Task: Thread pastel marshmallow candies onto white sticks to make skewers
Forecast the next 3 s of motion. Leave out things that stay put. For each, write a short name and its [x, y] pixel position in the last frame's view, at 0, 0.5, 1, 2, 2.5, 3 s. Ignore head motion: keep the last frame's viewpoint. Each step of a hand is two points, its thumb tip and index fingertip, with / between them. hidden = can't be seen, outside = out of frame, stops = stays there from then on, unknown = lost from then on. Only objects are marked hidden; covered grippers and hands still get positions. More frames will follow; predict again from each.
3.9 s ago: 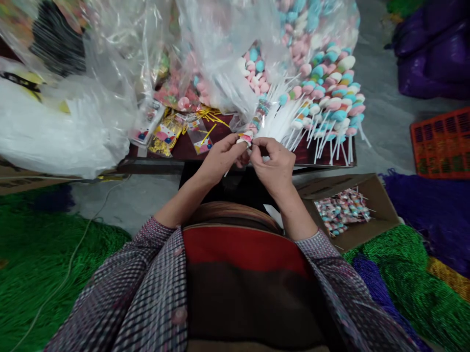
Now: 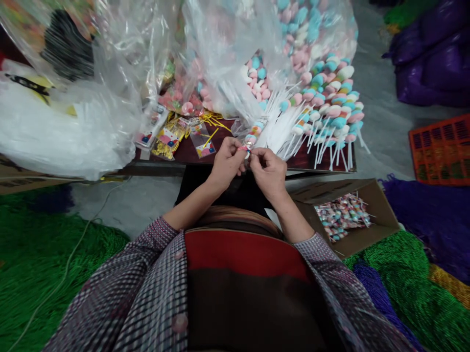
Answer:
marshmallow skewer in clear wrapper: [254, 134] [253, 130] [254, 127] [257, 124] [250, 113] [246, 117]
left hand: [245, 150]/[239, 146] [244, 150]/[242, 145] [243, 150]/[242, 145] [245, 141]/[242, 140] [250, 139]/[246, 140] [242, 143]/[242, 149]
right hand: [254, 155]/[248, 155] [254, 151]/[246, 148] [252, 148]/[248, 146] [254, 148]/[250, 148] [249, 153]/[241, 144] [254, 153]/[251, 142]

